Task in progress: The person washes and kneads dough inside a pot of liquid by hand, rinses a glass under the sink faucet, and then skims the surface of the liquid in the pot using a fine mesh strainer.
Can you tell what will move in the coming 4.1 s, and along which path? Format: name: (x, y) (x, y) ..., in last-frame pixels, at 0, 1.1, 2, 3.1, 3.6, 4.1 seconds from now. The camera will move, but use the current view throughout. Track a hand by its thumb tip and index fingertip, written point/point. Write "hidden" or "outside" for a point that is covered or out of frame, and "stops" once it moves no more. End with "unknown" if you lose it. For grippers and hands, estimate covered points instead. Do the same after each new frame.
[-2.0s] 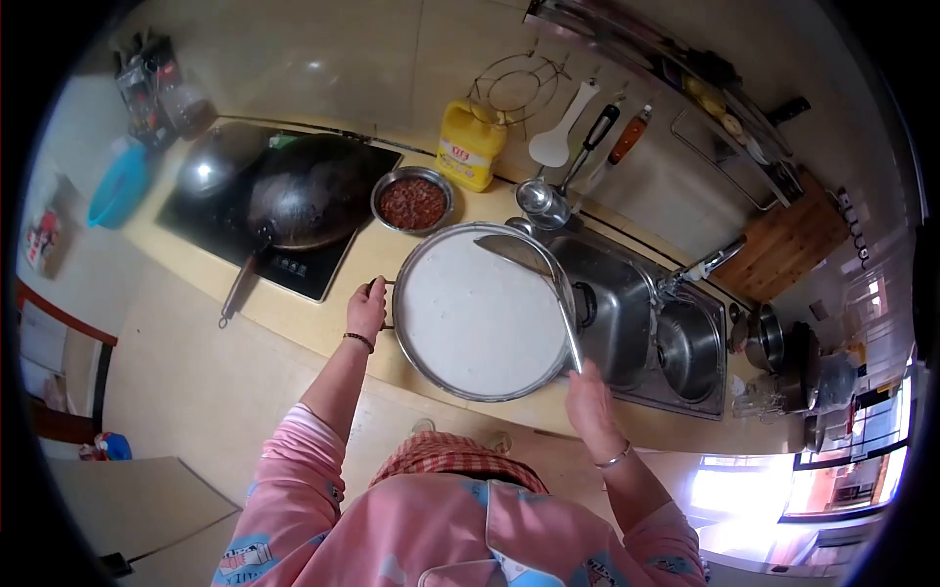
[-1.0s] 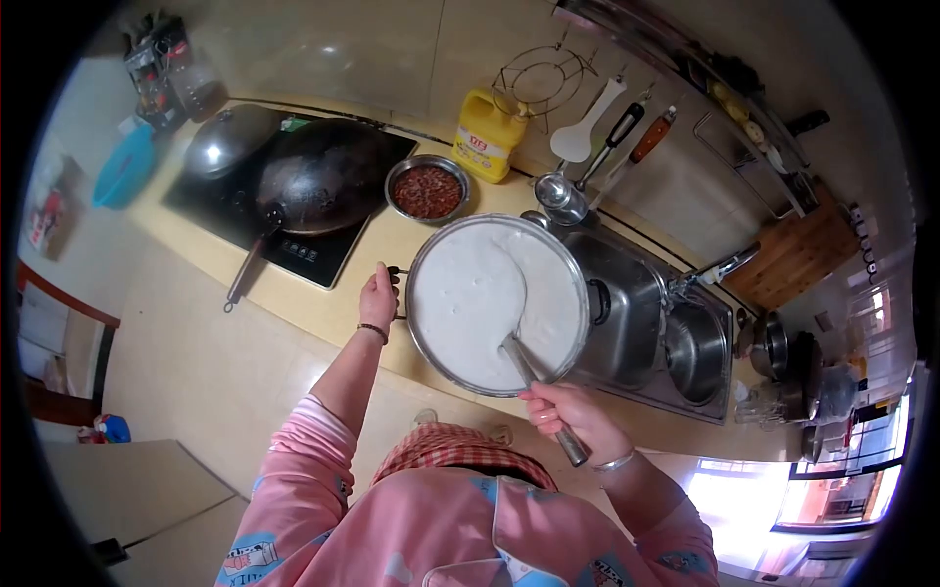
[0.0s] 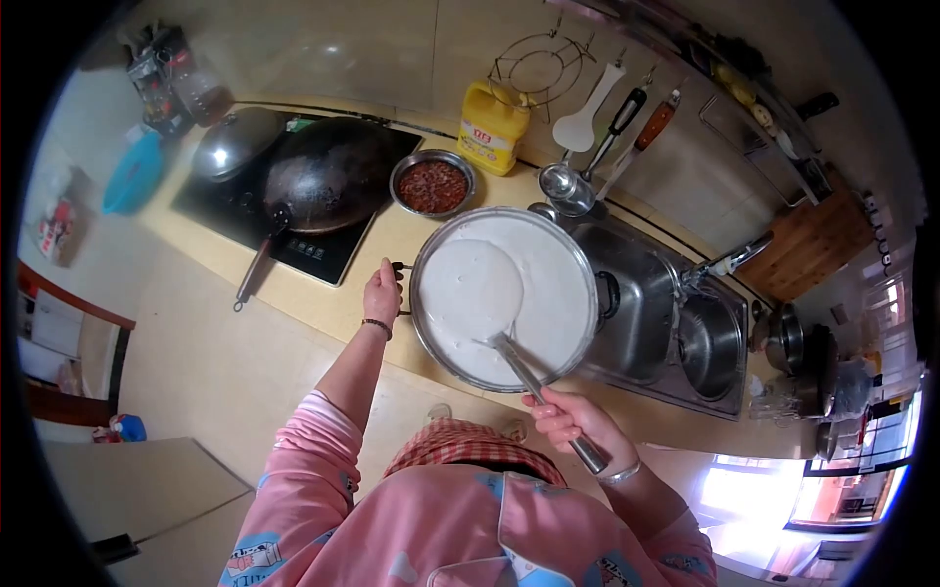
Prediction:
long-handled fine mesh strainer: (492, 320) (531, 326) (545, 322) (553, 300) (545, 311) (550, 296)
right hand: (547, 388)/(532, 401) (593, 412)/(576, 422) (609, 411)/(591, 423) (618, 405)/(600, 416) (623, 410)/(606, 422) (623, 401)/(605, 414)

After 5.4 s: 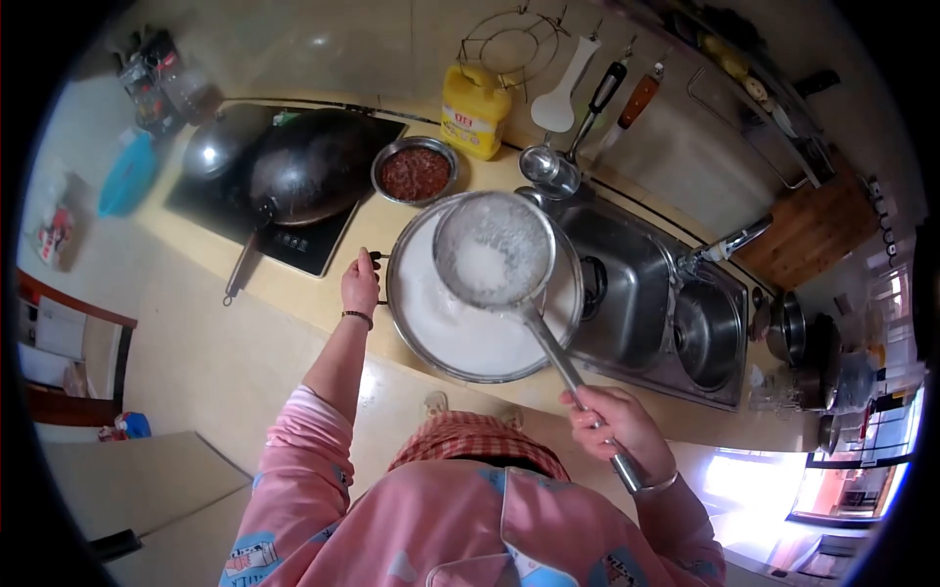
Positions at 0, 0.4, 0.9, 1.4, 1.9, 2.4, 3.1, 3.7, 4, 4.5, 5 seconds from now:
long-handled fine mesh strainer: (510, 280) (531, 263) (534, 259) (552, 256) (550, 265) (528, 275) (504, 292) (525, 283) (533, 280) (658, 294) (638, 300)
right hand: (588, 390)/(571, 403) (595, 386)/(578, 398) (594, 385)/(580, 394) (602, 371)/(588, 375) (610, 377)/(594, 382) (604, 394)/(582, 400) (576, 407)/(557, 417) (589, 414)/(569, 420) (597, 412)/(576, 418) (653, 357)/(671, 333) (638, 364)/(647, 335)

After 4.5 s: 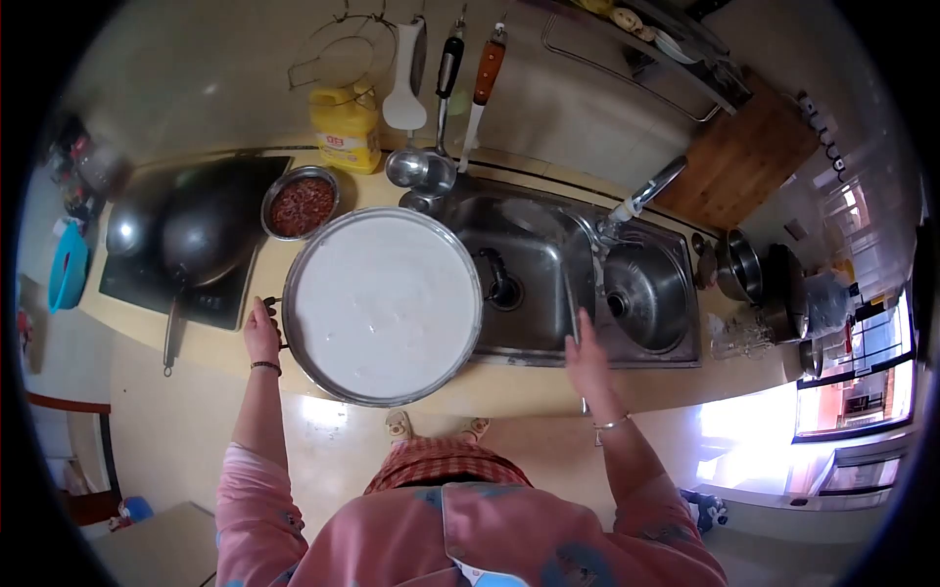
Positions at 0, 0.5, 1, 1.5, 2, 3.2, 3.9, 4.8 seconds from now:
long-handled fine mesh strainer: (564, 271) (554, 280) (553, 278) (552, 272) (559, 285) (412, 252) (379, 356) (371, 371)
right hand: (574, 340)/(588, 311) (569, 346)/(572, 314) (567, 344)/(571, 311) (571, 352)/(578, 331) (588, 383)/(577, 374) (507, 338)/(515, 324) (468, 394)/(469, 404) (437, 405)/(423, 415)

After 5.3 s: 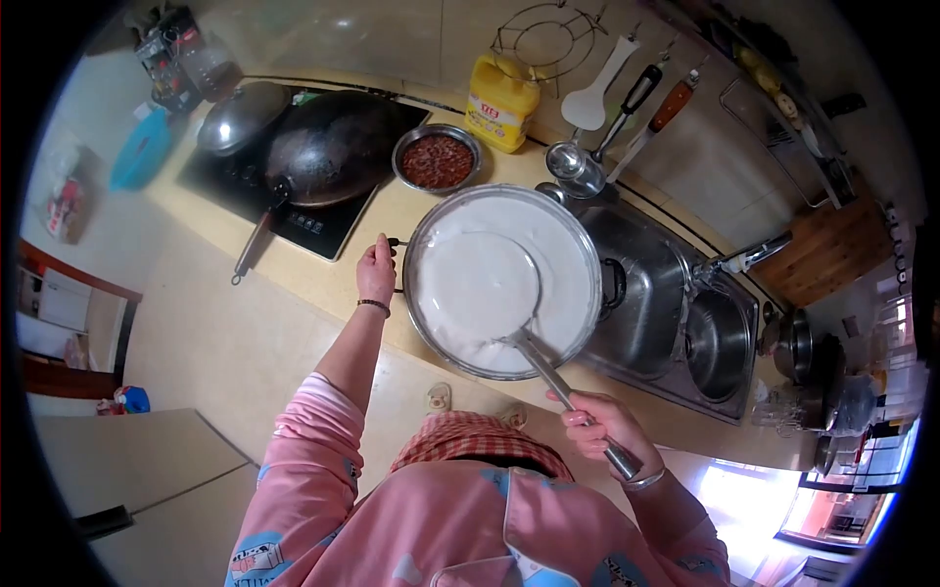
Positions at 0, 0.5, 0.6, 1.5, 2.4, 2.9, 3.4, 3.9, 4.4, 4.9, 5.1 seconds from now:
long-handled fine mesh strainer: (498, 311) (530, 301) (535, 303) (524, 298) (535, 284) (537, 277) (544, 266) (567, 256) (560, 270) (552, 281) (552, 269)
right hand: (580, 397)/(557, 398) (595, 395)/(573, 393) (599, 395)/(577, 393) (596, 396)/(574, 395) (602, 395)/(578, 390) (606, 395)/(583, 390) (603, 396)/(582, 386) (613, 390)/(595, 380) (613, 389)/(595, 381) (610, 399)/(592, 390) (608, 405)/(591, 393)

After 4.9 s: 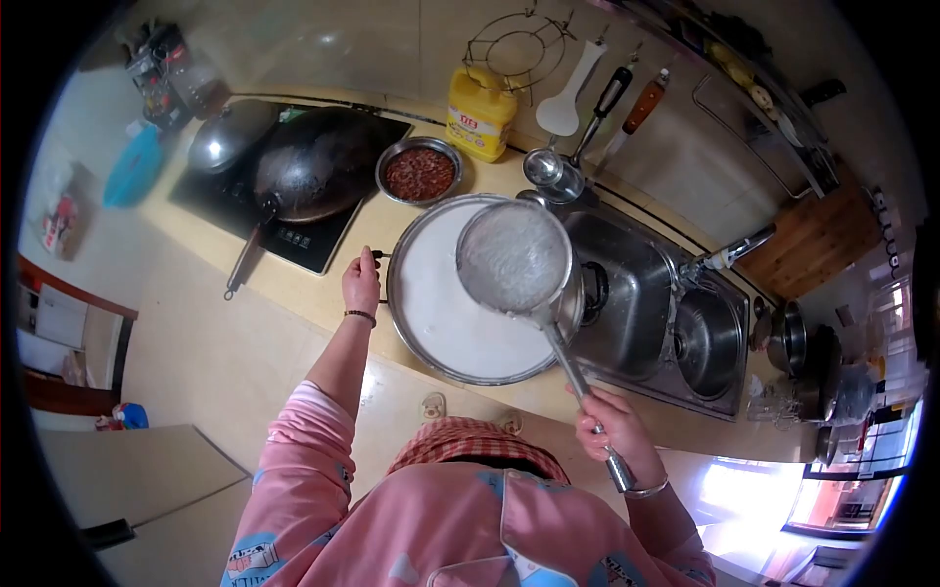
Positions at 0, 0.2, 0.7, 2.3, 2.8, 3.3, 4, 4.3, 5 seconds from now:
long-handled fine mesh strainer: (527, 286) (526, 275) (518, 277) (518, 283) (522, 280) (530, 288) (641, 309) stops
right hand: (590, 400)/(572, 392) (588, 406)/(571, 395) (583, 416)/(567, 399) (587, 423)/(571, 403) (585, 420)/(569, 400) (599, 412)/(580, 399) (639, 365)/(651, 343) stops

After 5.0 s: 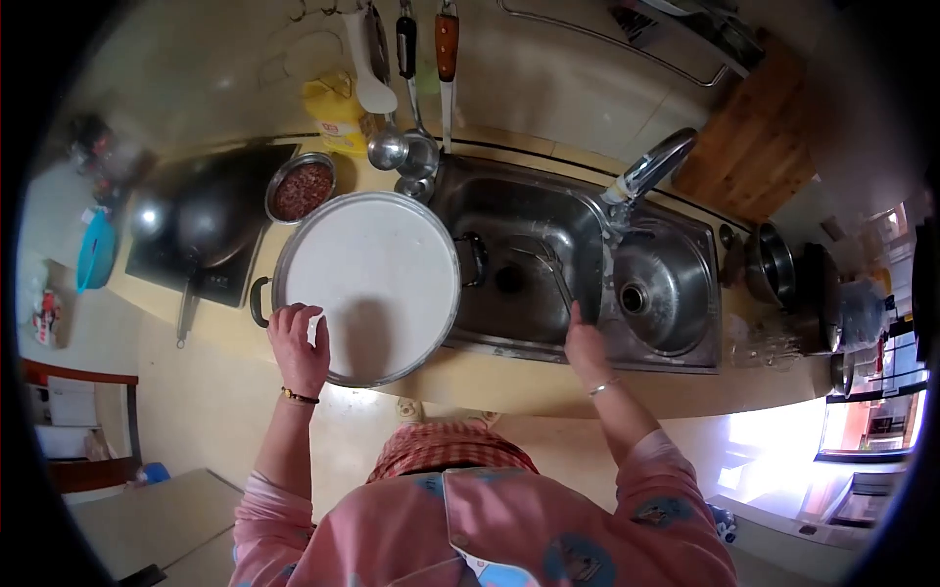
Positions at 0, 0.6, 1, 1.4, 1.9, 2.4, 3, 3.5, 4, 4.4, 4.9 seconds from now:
long-handled fine mesh strainer: (554, 267) (563, 304) (527, 287) (411, 244) (360, 253) (316, 307) (323, 312) (334, 252) (357, 250) (388, 236) (367, 313)
left hand: (319, 322)/(317, 311) (274, 298)/(267, 283) (264, 286)/(248, 272) (269, 276)/(257, 269) (264, 272)/(269, 280) stops
right hand: (574, 333)/(580, 304) (562, 427)/(554, 413) (527, 454)/(526, 426) (455, 412)/(460, 376) (401, 368)/(404, 359) (370, 384)/(361, 382) (394, 409)/(377, 405) (404, 407)/(394, 383) (422, 389)/(420, 367) (456, 351)/(468, 320) (449, 385)/(443, 385)

